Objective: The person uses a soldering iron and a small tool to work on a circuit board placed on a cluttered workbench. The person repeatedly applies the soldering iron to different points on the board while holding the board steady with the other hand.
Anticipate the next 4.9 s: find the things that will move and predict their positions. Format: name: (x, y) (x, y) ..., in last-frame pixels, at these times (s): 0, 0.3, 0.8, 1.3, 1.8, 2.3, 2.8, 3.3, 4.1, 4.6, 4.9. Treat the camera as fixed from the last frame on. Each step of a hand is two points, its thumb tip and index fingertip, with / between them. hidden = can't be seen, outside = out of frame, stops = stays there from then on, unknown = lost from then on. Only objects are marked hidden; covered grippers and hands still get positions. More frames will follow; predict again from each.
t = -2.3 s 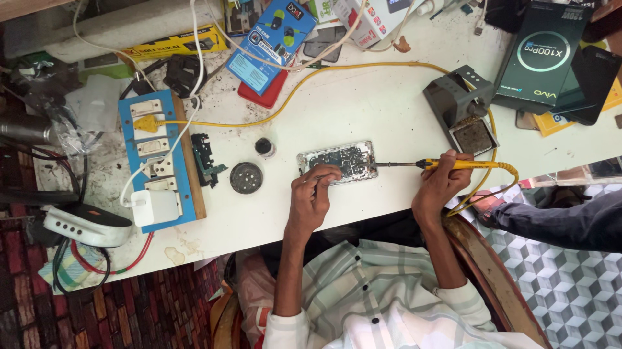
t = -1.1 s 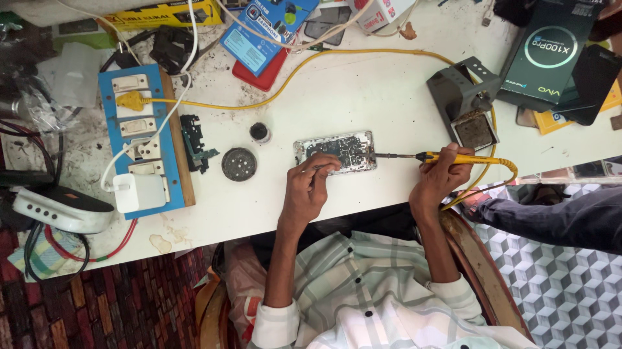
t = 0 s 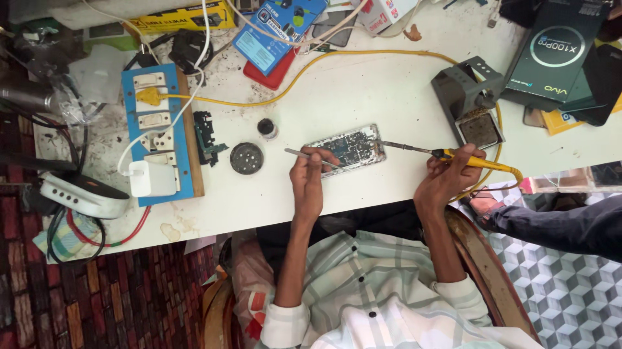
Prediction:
thin metal tweezers: (313, 158) (320, 150) (328, 152) (329, 160) stops
left hand: (317, 152)/(328, 156) (328, 148)/(336, 142) (339, 150)/(345, 149) (337, 158)/(347, 154) (337, 158)/(346, 151) (337, 159)/(346, 153) (337, 157)/(343, 159) (339, 157)/(344, 161) (337, 160)/(348, 156) (336, 159)/(345, 157) (336, 162)/(343, 165)
right hand: (472, 146)/(460, 155) (473, 141)/(461, 154) (478, 140)/(464, 157) (469, 137)/(461, 153) (457, 139)/(451, 153) (456, 139)/(451, 153) (458, 138)/(454, 151) (458, 138)/(454, 150) (465, 140)/(460, 150) stops

